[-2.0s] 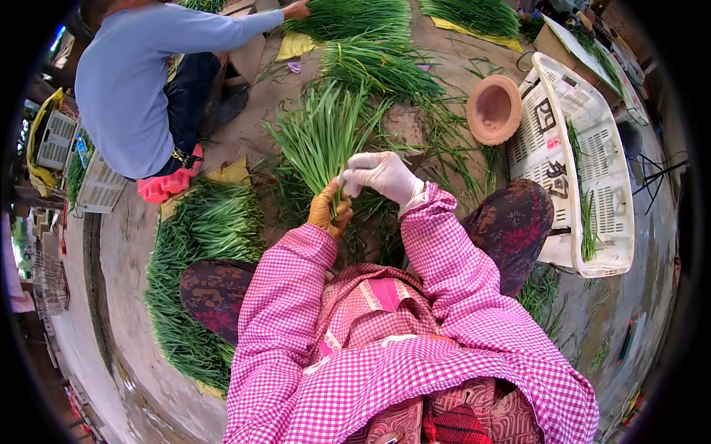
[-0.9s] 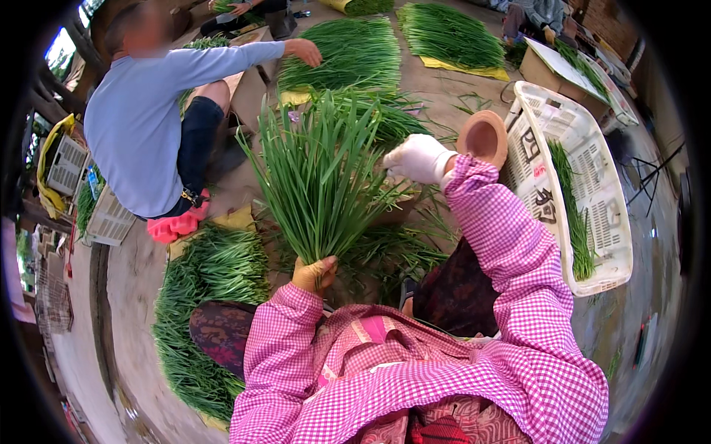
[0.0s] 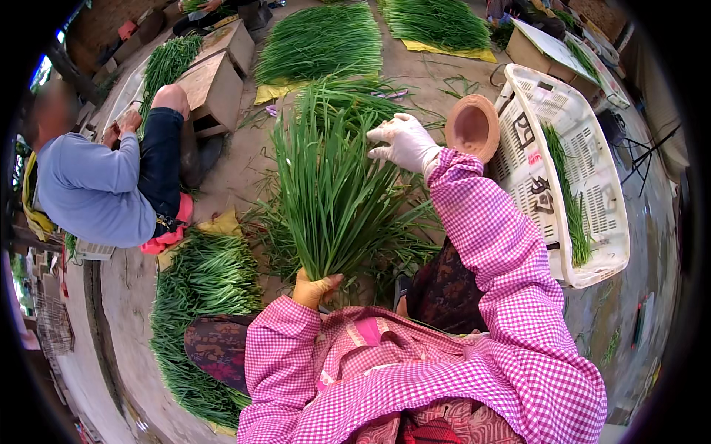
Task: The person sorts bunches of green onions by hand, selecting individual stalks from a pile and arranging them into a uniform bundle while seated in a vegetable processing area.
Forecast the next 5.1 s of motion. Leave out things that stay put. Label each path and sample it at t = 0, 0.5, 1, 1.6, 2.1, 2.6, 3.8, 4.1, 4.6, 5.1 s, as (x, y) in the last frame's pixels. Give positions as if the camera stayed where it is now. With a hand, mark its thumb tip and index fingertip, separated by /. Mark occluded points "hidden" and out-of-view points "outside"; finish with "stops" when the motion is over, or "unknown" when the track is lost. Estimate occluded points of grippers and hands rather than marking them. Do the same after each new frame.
bunch of green onions: (325, 205) (330, 202) (336, 201) (337, 202) (333, 197) (329, 201) (327, 200) (329, 198) (326, 198) (265, 193)
left hand: (340, 275)/(332, 264) (340, 276)/(332, 264) (342, 279)/(334, 264) (344, 279)/(336, 267) (341, 275)/(333, 262) (339, 273)/(330, 262) (339, 272)/(329, 259) (339, 272)/(329, 256) (342, 271)/(332, 255) (302, 239)/(281, 229)
right hand: (372, 154)/(371, 137) (395, 104)/(394, 100) (395, 106)/(398, 109) (395, 130)/(384, 126) (412, 93)/(415, 91) (378, 141)/(376, 133) (378, 134)/(378, 129) (387, 111)/(386, 108) (348, 174)/(347, 167) (333, 228)/(326, 220)

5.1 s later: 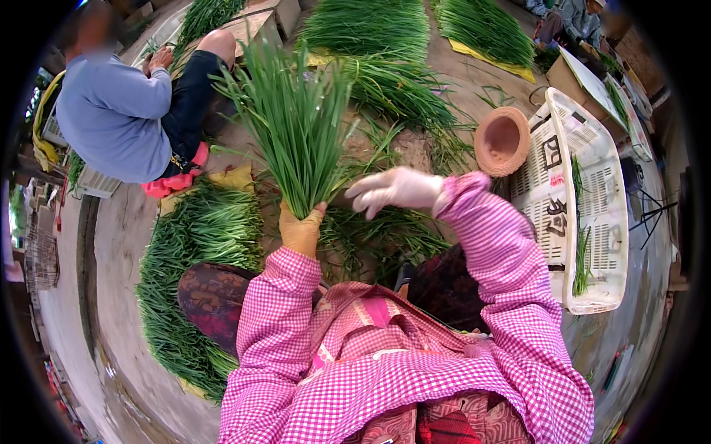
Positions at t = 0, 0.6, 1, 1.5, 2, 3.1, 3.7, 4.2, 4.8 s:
bunch of green onions: (298, 150) (366, 152) (364, 161) (299, 184) (252, 193) (247, 202) (249, 204) (257, 189) (314, 175)
left hand: (325, 204)/(305, 190) (357, 233)/(334, 201) (331, 214)/(348, 210) (330, 216)/(336, 213) (290, 203)/(290, 198) (285, 198)/(286, 199) (298, 199)/(301, 205) (302, 203)/(302, 202) (348, 221)/(342, 217)
right hand: (364, 198)/(355, 190) (364, 161)/(343, 167) (363, 164)/(344, 165) (329, 200)/(326, 194) (379, 173)/(372, 181) (357, 188)/(362, 181) (323, 230)/(326, 228) (335, 233)/(336, 225) (354, 183)/(355, 173)

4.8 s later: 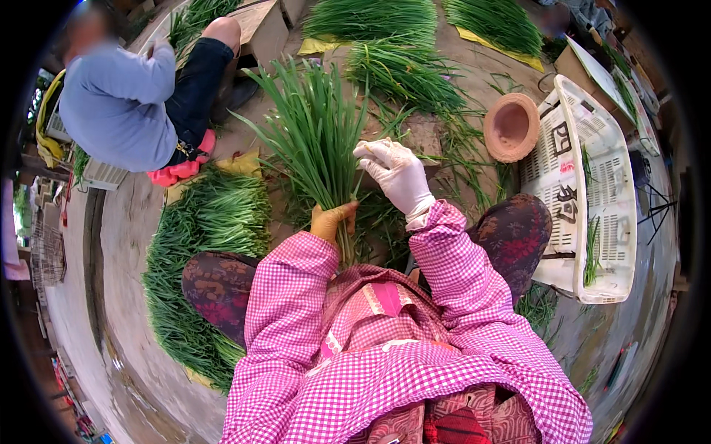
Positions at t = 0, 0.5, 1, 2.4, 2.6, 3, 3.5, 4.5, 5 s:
bunch of green onions: (320, 158) (336, 153) (343, 153) (323, 150) (326, 150) (328, 149) (311, 148) (352, 147) (363, 150)
left hand: (355, 203)/(349, 200) (361, 212)/(357, 208) (368, 216)/(363, 209) (354, 207)/(354, 203) (355, 211)/(354, 211) (358, 210)/(359, 202) (344, 206)/(349, 199) (368, 230)/(369, 218) (372, 225)/(369, 214)
right hand: (362, 163)/(363, 153) (369, 160)/(374, 155) (373, 134)/(374, 124) (423, 79)/(426, 73) (404, 109)/(399, 94) (399, 114)/(398, 108) (405, 142)/(401, 143) (416, 102)/(416, 99) (414, 80)/(414, 69)

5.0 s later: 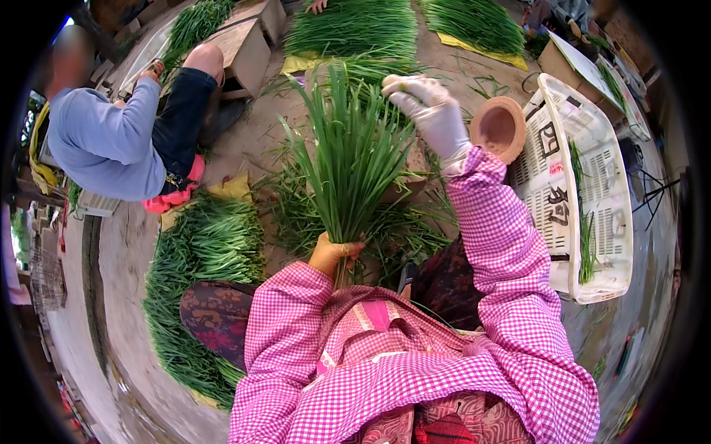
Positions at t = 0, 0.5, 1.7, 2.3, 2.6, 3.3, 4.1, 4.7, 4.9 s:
bunch of green onions: (348, 172) (359, 172) (315, 153) (279, 124) (286, 129) (280, 153) (261, 167) (254, 168) (253, 168)
left hand: (362, 246)/(358, 235) (367, 251)/(362, 241) (314, 224)/(301, 208) (229, 189)/(216, 163) (231, 190)/(222, 163) (208, 181)/(215, 166) (188, 193)/(195, 167) (184, 196)/(186, 173) (185, 195)/(184, 174)
right hand: (392, 100)/(392, 88) (410, 82)/(407, 80) (351, 160)/(353, 149) (396, 84)/(398, 73) (360, 117)/(365, 98) (402, 74)/(403, 69) (406, 67)/(393, 85) (354, 115)/(350, 127) (372, 120)/(368, 114)

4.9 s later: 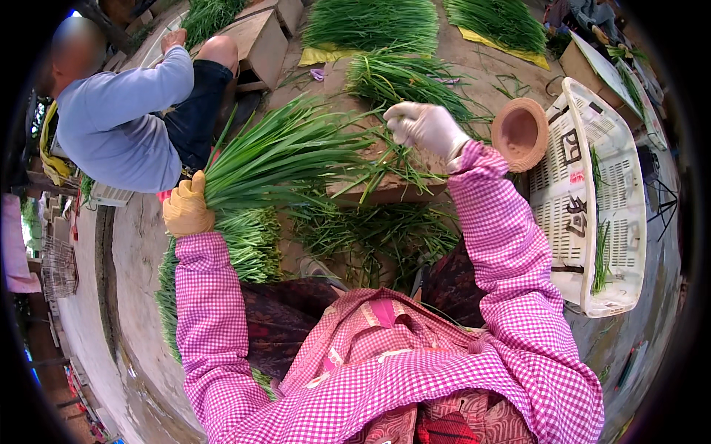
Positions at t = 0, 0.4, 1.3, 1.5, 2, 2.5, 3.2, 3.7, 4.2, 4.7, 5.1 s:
bunch of green onions: (269, 166) (268, 168) (302, 217) (318, 234) (336, 186) (334, 194) (327, 202) (350, 202) (333, 205) (346, 212) (344, 212)
left hand: (199, 194)/(197, 173) (199, 194)/(196, 175) (283, 185)/(288, 176) (291, 185)/(306, 170) (345, 216)/(318, 183) (361, 222)/(351, 202) (349, 223)/(343, 217) (365, 234)/(354, 222) (354, 223)/(350, 214) (364, 230)/(361, 232) (365, 233)/(360, 231)
right hand: (392, 121)/(388, 115) (387, 132)/(380, 131) (305, 234)/(301, 179) (304, 233)/(296, 215) (320, 178)/(320, 166) (326, 175)/(319, 171) (391, 100)/(384, 91) (355, 145)/(361, 135) (461, 68)/(469, 55) (351, 175)/(342, 167) (351, 184)/(350, 175)

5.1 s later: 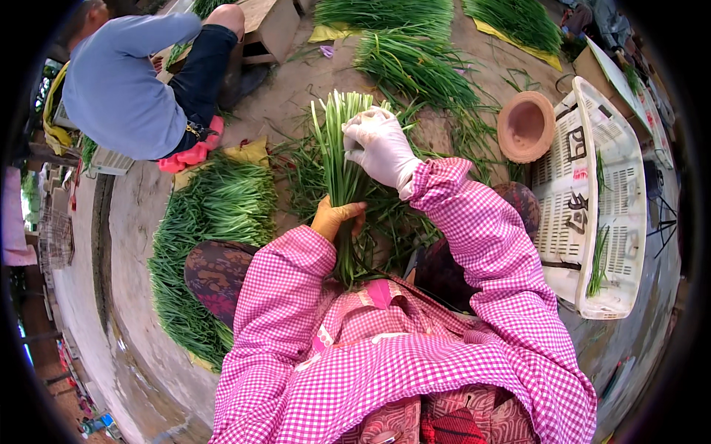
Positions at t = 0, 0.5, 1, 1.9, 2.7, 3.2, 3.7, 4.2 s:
bunch of green onions: (343, 181) (335, 176) (313, 176) (269, 177) (139, 254) (169, 222) (184, 220) (180, 217)
left hand: (363, 204)/(358, 202) (351, 194)/(355, 181) (323, 188)/(339, 170) (283, 174)/(283, 166) (142, 245)/(145, 244) (170, 216)/(172, 222) (183, 216)/(178, 235) (172, 240)/(175, 238)
right hand: (353, 153)/(352, 143) (393, 93)/(394, 91) (373, 124)/(370, 119) (333, 207)/(338, 204) (359, 233)/(358, 238) (373, 244)/(372, 246) (374, 247)/(373, 251) (383, 237)/(370, 233)

